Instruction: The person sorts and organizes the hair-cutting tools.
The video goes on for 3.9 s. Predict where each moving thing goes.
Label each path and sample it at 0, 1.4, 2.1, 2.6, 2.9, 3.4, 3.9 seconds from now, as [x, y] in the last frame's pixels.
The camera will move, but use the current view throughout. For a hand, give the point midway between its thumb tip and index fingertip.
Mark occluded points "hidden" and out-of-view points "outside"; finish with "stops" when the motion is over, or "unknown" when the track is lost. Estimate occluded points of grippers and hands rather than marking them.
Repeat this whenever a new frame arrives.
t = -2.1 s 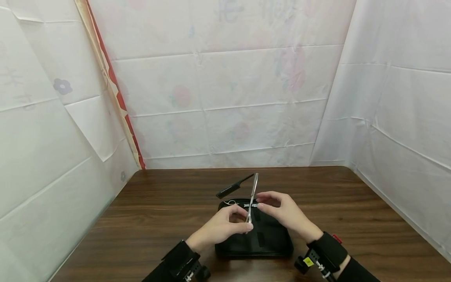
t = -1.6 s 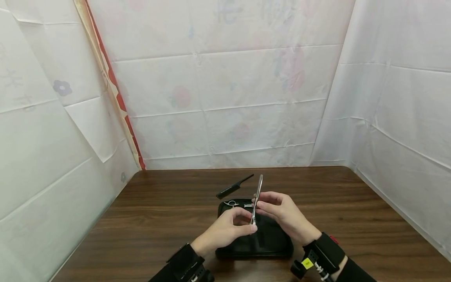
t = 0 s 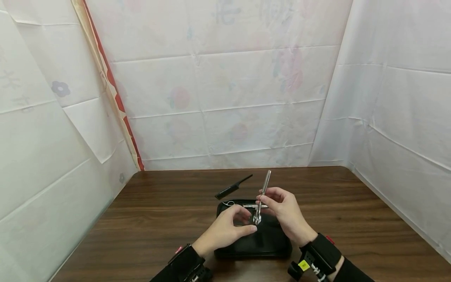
silver thinning scissors: [262, 198] [266, 204] [269, 205] [275, 202] [273, 197] [270, 201] [270, 204]
left hand: [248, 222] [233, 230] unknown
right hand: [254, 196] [258, 203] [261, 204] [266, 200] [267, 200] [268, 204] [271, 208]

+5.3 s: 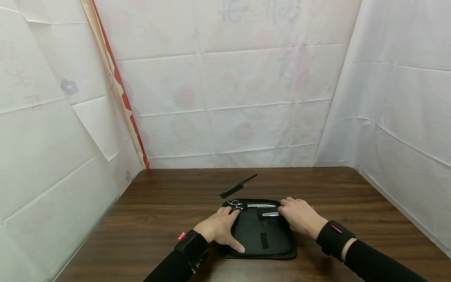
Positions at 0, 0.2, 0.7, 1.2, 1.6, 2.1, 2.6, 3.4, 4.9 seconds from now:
silver thinning scissors: [278, 214] [278, 214] [276, 211] [270, 214] [267, 215] [266, 214] [270, 214] [270, 214] [264, 214]
right hand: [280, 217] [281, 217] [279, 214] [273, 216] [269, 217] [268, 217] [271, 218] [270, 217] [262, 216]

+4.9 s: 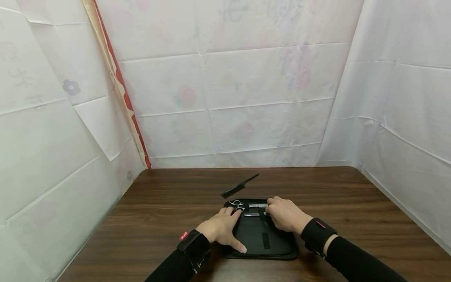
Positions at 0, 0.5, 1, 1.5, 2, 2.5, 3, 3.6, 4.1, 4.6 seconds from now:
right hand: [263, 216] [266, 217] [272, 217] [273, 217] [273, 217] [274, 220] [272, 220] [271, 219] [267, 220] [265, 220]

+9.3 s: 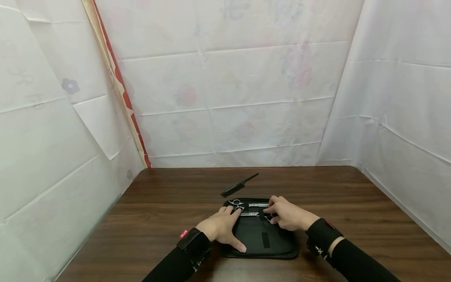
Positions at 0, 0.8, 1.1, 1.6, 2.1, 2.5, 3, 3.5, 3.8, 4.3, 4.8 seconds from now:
black tail comb: [240, 186] [240, 186] [240, 186] [240, 186] [240, 186] [240, 186] [241, 185] [240, 185] [241, 185] [253, 189] [261, 190]
right hand: [262, 217] [263, 218] [263, 218] [260, 216] [251, 199] [242, 193] [236, 189] [231, 191] [231, 192] [245, 192] [257, 194]

